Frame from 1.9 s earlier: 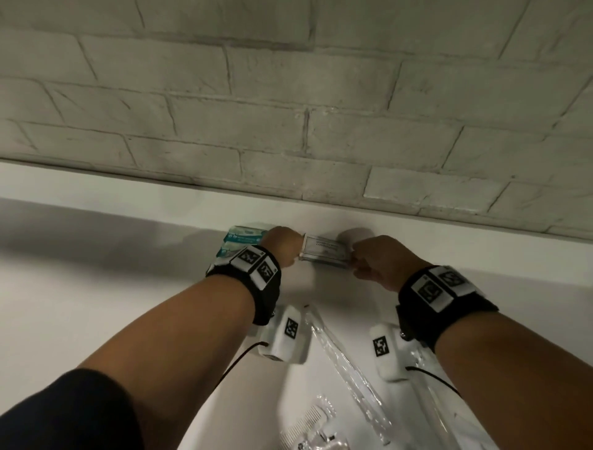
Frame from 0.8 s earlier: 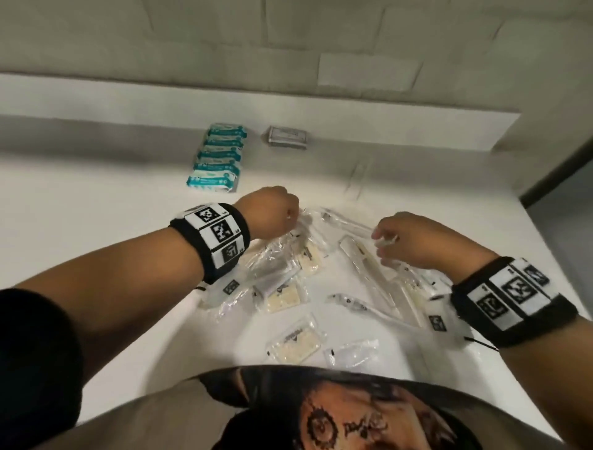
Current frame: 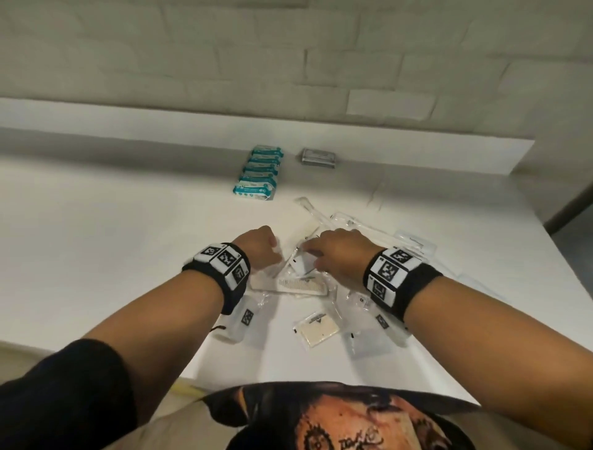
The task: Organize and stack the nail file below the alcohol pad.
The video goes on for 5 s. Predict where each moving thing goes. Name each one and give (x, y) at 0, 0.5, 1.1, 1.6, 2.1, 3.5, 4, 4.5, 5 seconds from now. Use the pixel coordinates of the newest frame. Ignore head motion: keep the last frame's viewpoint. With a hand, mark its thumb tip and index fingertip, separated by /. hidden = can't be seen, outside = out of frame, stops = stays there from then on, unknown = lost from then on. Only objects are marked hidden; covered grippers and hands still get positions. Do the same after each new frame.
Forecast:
stack of white nail file sachets: (302, 263) (354, 238) (487, 287) (467, 292) (468, 292) (422, 195) (364, 215) (317, 193) (308, 181)
left hand: (278, 258)/(271, 244) (322, 265)/(318, 261) (377, 332)/(373, 316) (422, 305)/(423, 303) (432, 247)/(429, 223) (416, 179)/(444, 183) (384, 224)/(384, 205) (326, 194)/(332, 183) (315, 193)/(318, 176)
right hand: (316, 260)/(306, 250) (365, 246)/(363, 243) (486, 281)/(485, 273) (471, 297)/(487, 276) (475, 305)/(476, 286) (433, 173)/(418, 179) (372, 203)/(389, 202) (349, 211)/(335, 212) (345, 186)/(343, 176)

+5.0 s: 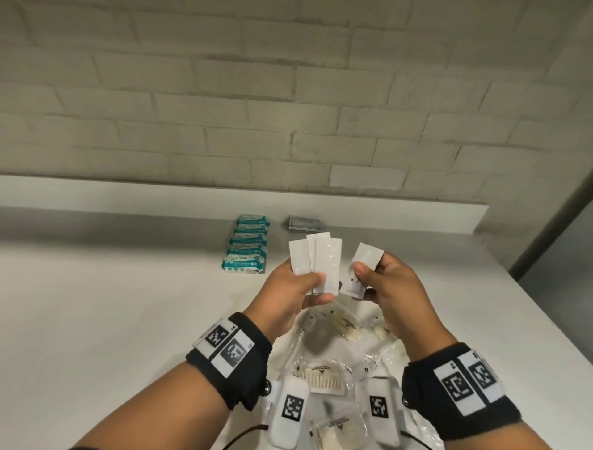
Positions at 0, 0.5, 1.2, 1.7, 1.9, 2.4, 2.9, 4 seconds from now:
stack of white nail file sachets: (317, 262) (326, 257) (303, 257) (315, 265) (340, 264) (334, 262) (364, 253) (369, 259)
left hand: (325, 274)/(327, 256) (327, 266)/(336, 261) (309, 252)/(321, 248) (326, 262)/(338, 265) (336, 266)/(343, 266) (336, 273)/(339, 268) (332, 288)/(333, 293) (311, 255)/(326, 268)
right hand: (355, 265)/(351, 255) (342, 268)/(348, 273) (355, 257)/(351, 254) (351, 264)/(350, 257) (347, 258)/(344, 253) (348, 258)/(342, 256) (349, 261)/(350, 255) (358, 265)/(362, 256)

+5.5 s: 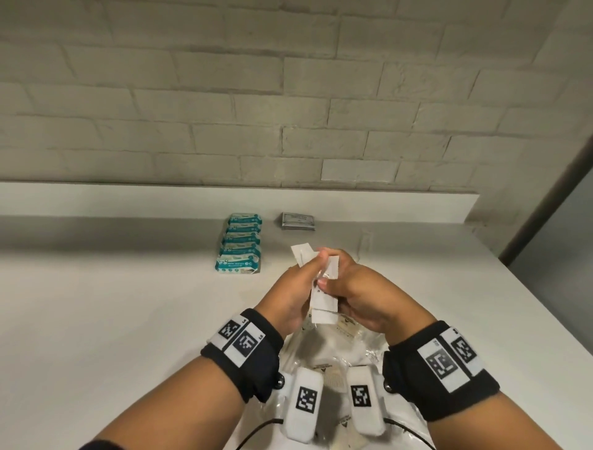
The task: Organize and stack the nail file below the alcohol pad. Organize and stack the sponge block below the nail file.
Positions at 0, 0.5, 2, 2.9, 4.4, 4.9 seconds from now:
stack of white nail file sachets: (323, 288) (314, 303) hidden (300, 238) stops
stack of wrapped beige sponge blocks: (347, 326) (347, 326) (347, 326) (347, 326) (325, 360) (329, 347)
left hand: (328, 255)/(342, 262) (332, 271)/(342, 276) (295, 242)/(299, 238) (321, 274)/(319, 268) (325, 393)/(316, 353) (336, 376)/(319, 342)
right hand: (316, 284)/(314, 254) (305, 339)/(301, 229) (301, 236)/(307, 239) (359, 274)/(357, 254) (442, 378)/(466, 372) (417, 325)/(420, 308)

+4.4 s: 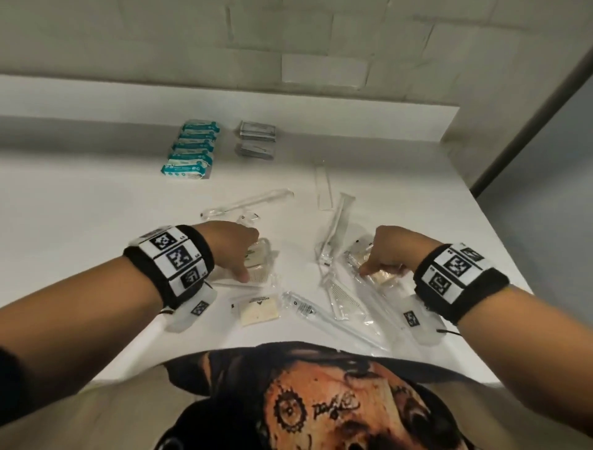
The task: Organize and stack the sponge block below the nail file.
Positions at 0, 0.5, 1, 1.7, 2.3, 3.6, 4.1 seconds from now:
stack of wrapped beige sponge blocks: (256, 255) (260, 244) (239, 195) (269, 163) (212, 156) (165, 160) (98, 183)
left hand: (248, 279)/(248, 248) (259, 266)/(252, 239) (246, 207)/(231, 189) (252, 143)/(269, 150) (219, 150)/(225, 131) (187, 171)/(185, 159) (112, 176)/(114, 172)
right hand: (362, 274)/(383, 269) (340, 224)/(349, 210) (267, 305)/(262, 278) (283, 160)/(287, 145) (235, 161)/(245, 168) (233, 150)/(233, 161) (175, 196)/(181, 195)

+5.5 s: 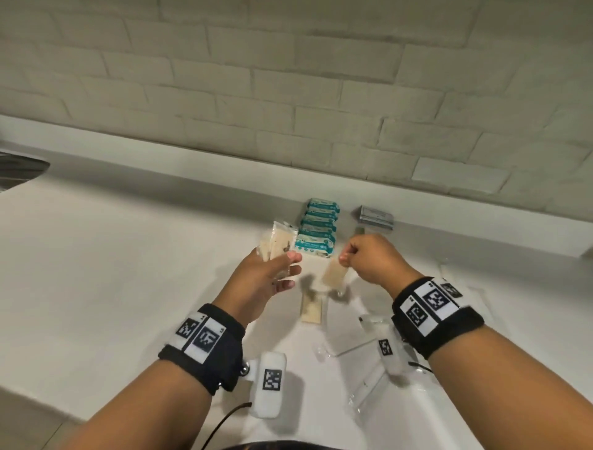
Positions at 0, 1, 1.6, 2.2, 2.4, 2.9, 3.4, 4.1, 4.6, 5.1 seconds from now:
stack of wrapped beige sponge blocks: (280, 243) (294, 263) (269, 254) (277, 261) (278, 279) (298, 266) (268, 277) (315, 278) (320, 301) (312, 279)
left hand: (295, 253)/(296, 249) (301, 252)/(306, 255) (291, 253)/(291, 252) (284, 253)/(294, 252) (283, 244)/(299, 265) (305, 265)/(306, 257) (240, 242)/(289, 263) (307, 270)/(308, 256) (311, 293)/(308, 305) (309, 293)/(311, 293)
right hand: (340, 256)/(343, 261) (321, 260)/(319, 261) (339, 247)/(336, 255) (287, 260)/(294, 260) (310, 254)/(311, 254) (309, 260)/(313, 257) (309, 275)/(312, 269) (318, 250)/(319, 254) (316, 264)/(325, 266) (321, 299)/(322, 291)

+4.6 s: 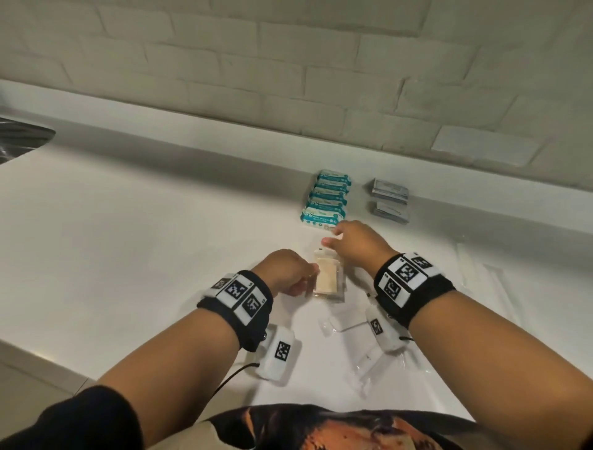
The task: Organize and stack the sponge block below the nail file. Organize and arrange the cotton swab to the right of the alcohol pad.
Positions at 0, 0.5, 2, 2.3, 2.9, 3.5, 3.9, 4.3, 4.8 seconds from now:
stack of wrapped beige sponge blocks: (327, 276) (320, 254) (354, 223) (386, 232) stops
long swab in clear wrapper: hidden hidden hidden hidden hidden (417, 290) (394, 304) (420, 295) (512, 280)
toothbrush in clear wrapper: hidden hidden hidden hidden hidden hidden hidden (450, 361) (499, 387)
left hand: (319, 268)/(314, 280) (316, 268)/(318, 268) (353, 238)/(365, 236) (379, 233)/(386, 240) (374, 230)/(369, 230) (401, 294)/(396, 283) (380, 306)/(375, 303) (392, 296)/(387, 302) (508, 310)/(476, 305)
right hand: (324, 239)/(334, 240) (328, 274)/(330, 266) (352, 232)/(350, 235) (383, 229)/(383, 239) (388, 230)/(392, 236) (450, 285)/(449, 281) (444, 349)/(417, 328) (584, 393)/outside outside/(571, 434)

